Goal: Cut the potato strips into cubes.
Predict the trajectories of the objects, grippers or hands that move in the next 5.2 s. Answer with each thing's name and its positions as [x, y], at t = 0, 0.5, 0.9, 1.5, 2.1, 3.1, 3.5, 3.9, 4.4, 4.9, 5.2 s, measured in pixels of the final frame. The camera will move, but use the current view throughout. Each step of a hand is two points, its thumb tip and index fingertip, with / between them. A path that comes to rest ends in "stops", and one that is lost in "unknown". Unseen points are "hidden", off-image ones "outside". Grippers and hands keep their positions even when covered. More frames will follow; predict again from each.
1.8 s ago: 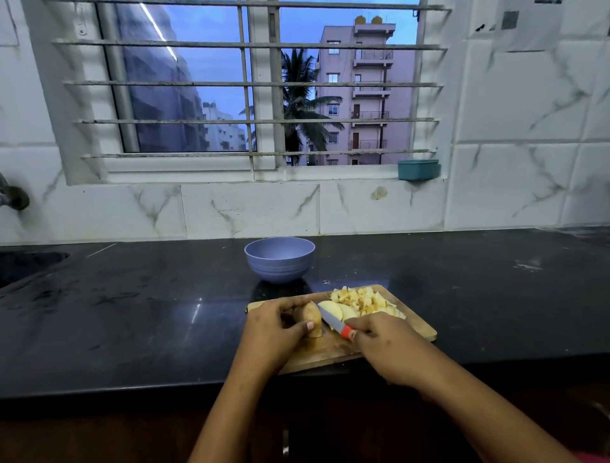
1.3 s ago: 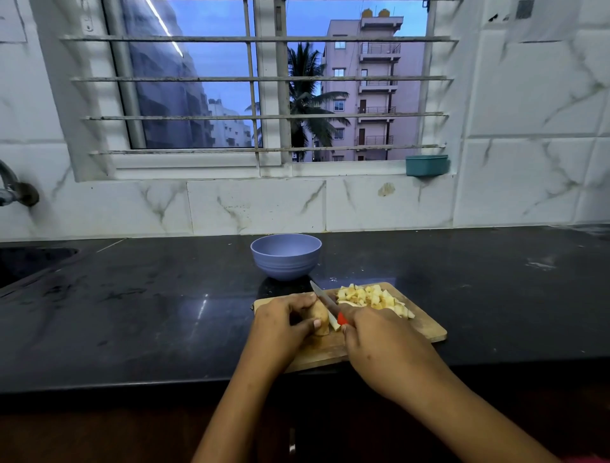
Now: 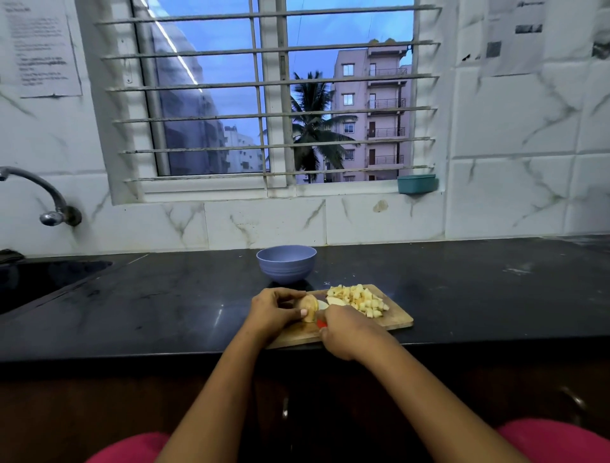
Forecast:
red-handled knife: [321, 322] [323, 322] [324, 322] [342, 306] [332, 317] [314, 301] [310, 300] [316, 312] [317, 320] [320, 325] [313, 319]
right hand: [323, 332]/[317, 326] [326, 331]/[318, 320] [329, 329]/[321, 321] [348, 300]/[333, 295] [342, 314]/[330, 312] [322, 305]/[311, 278] [317, 299]/[306, 283] [319, 309]/[308, 299] [316, 319]/[311, 317] [325, 327]/[310, 319] [319, 323]/[311, 316]

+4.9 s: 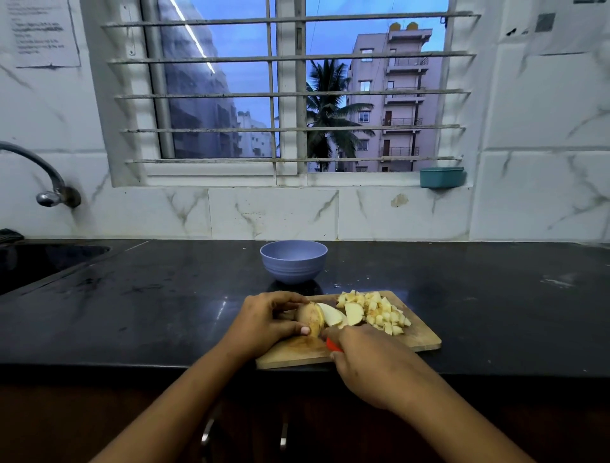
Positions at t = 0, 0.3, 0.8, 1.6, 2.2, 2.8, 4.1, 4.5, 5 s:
red-handled knife: [330, 342] [321, 333] [331, 337] [354, 315] [360, 310] [345, 324] [331, 322] [336, 336] [338, 325]
unpeeled potato chunk: [311, 318] [309, 318] [308, 315] [305, 323] [311, 322] [317, 326] stops
left hand: [308, 332]/[309, 300] [313, 332]/[312, 302] [313, 326]/[314, 297] [314, 330]/[313, 310] [312, 324]/[318, 300] [305, 309]/[315, 300] [318, 326]/[309, 306] stops
right hand: [335, 346]/[317, 333] [328, 339]/[319, 328] [334, 333]/[319, 312] [360, 324]/[350, 303] [369, 310]/[356, 296] [349, 329]/[341, 334] [345, 338]/[339, 331] [349, 354]/[344, 345] [347, 337]/[350, 341]

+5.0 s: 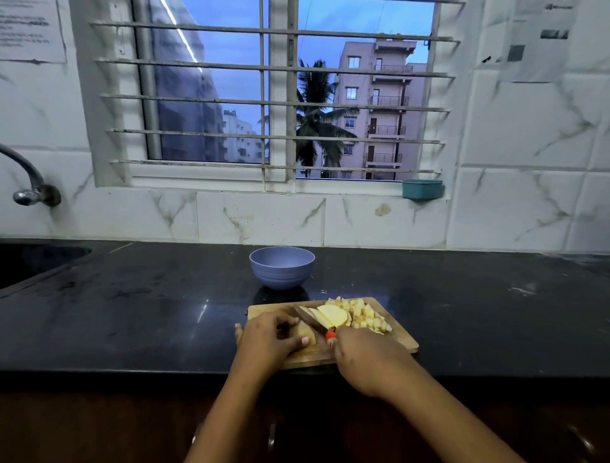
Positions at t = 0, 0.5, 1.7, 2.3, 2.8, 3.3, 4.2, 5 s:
red-handled knife: [325, 330] [320, 327] [334, 338] [334, 325] [339, 314] [315, 332] [325, 346] [315, 337]
left hand: [306, 333]/[297, 316] [303, 332]/[295, 315] [304, 332]/[295, 314] [307, 335]/[299, 321] [306, 336]/[300, 321] [302, 334]/[297, 322] [302, 332]/[295, 318] [301, 332]/[298, 328]
right hand: [334, 342]/[335, 345] [331, 341]/[327, 332] [340, 337]/[346, 362] [339, 318]/[351, 347] [344, 305]/[353, 335] [325, 353]/[323, 341] [334, 358]/[331, 365] [321, 347]/[319, 347]

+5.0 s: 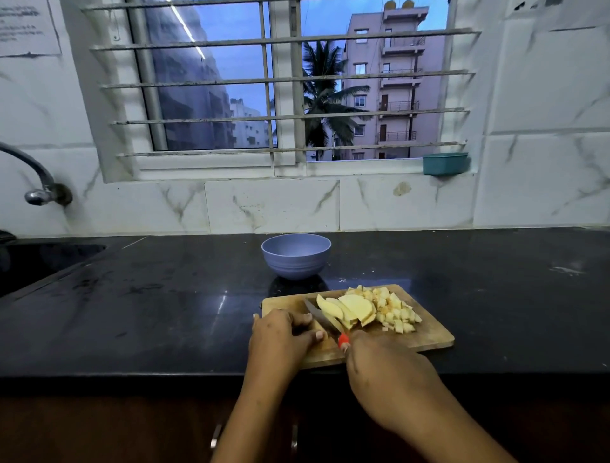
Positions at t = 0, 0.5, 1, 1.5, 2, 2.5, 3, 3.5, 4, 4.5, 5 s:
red-handled knife: [337, 334] [318, 323] [333, 323] [348, 323] [368, 298] [401, 274] [396, 276] [394, 276] [391, 283] [388, 323] [392, 340]
pile of potato slices: [347, 308] [347, 308] [347, 308] [347, 308] [347, 308] [359, 308] [348, 306] [346, 306] [331, 303] stops
left hand: [321, 328]/[318, 324] [310, 321]/[314, 311] [308, 320]/[317, 312] [320, 317]/[318, 304] [324, 316]/[323, 307] [374, 319]/[371, 294] [349, 309]/[355, 296] [352, 316]/[357, 299] [326, 321]/[323, 310] [330, 318]/[317, 310] [357, 328]/[359, 319]
right hand: [345, 347]/[342, 346] [320, 354]/[330, 335] [331, 368]/[336, 357] [352, 318]/[365, 343] [371, 296]/[378, 323] [394, 293]/[401, 302] [390, 295]/[400, 305] [387, 296]/[393, 302] [388, 299]/[388, 302] [392, 335]/[388, 339] [398, 351]/[381, 310]

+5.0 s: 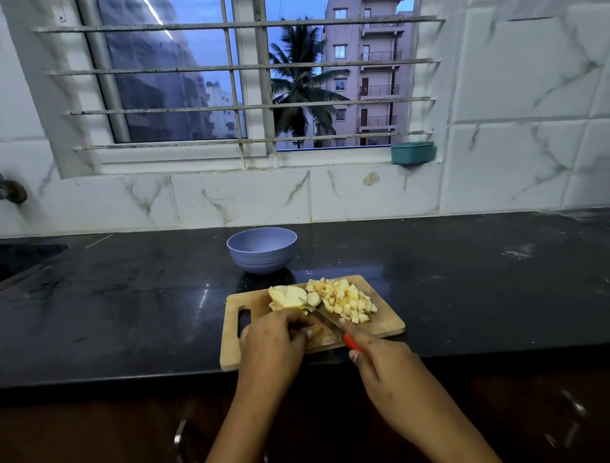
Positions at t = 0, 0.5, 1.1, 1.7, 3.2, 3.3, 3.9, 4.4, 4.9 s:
red-handled knife: [342, 332] [357, 339] [355, 338] [351, 342] [345, 337] [346, 337] [344, 336] [343, 338] [345, 341]
left hand: [313, 322]/[316, 313] [326, 313]/[330, 307] [322, 315]/[326, 307] [320, 314]/[326, 308] [322, 312]/[322, 309] [321, 312]/[321, 307] [319, 316]/[321, 311] [319, 316]/[322, 312] [315, 311]/[314, 308]
right hand: [347, 342]/[333, 304] [370, 340]/[354, 303] [375, 346]/[354, 304] [373, 355]/[351, 308] [366, 357]/[349, 308] [365, 360]/[351, 308] [369, 357]/[350, 307] [371, 363]/[349, 325] [370, 358]/[350, 308]

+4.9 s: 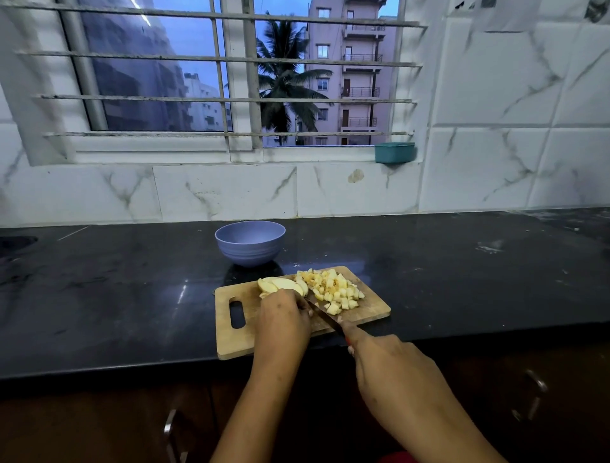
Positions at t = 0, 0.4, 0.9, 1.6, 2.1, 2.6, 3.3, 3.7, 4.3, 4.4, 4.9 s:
red-handled knife: [335, 327] [329, 324] [353, 316] [356, 309] [373, 313] [362, 308] [357, 309] [363, 307] [362, 310] stops
pile of potato slices: [282, 286] [282, 286] [282, 286] [294, 288] [298, 286] [288, 284] stops
single potato slice: hidden hidden hidden hidden hidden [286, 275] [315, 312] [328, 316] [311, 313] [313, 315] [317, 313]
left hand: [306, 300]/[304, 297] [303, 298]/[304, 298] [306, 293]/[306, 289] [305, 292]/[295, 268] [294, 281]/[294, 277] [267, 263]/[271, 263] [309, 295]/[304, 281] [318, 295]/[318, 291] [333, 318]/[310, 298] [340, 333]/[312, 297] [335, 327]/[314, 295]
right hand: [359, 341]/[340, 295] [363, 360]/[337, 306] [360, 316]/[344, 302] [365, 309]/[353, 301] [383, 306]/[372, 310] [366, 301]/[360, 306] [369, 311]/[355, 292] [372, 311]/[358, 292] [373, 312]/[360, 294] [372, 310]/[360, 291] [372, 315]/[359, 296]

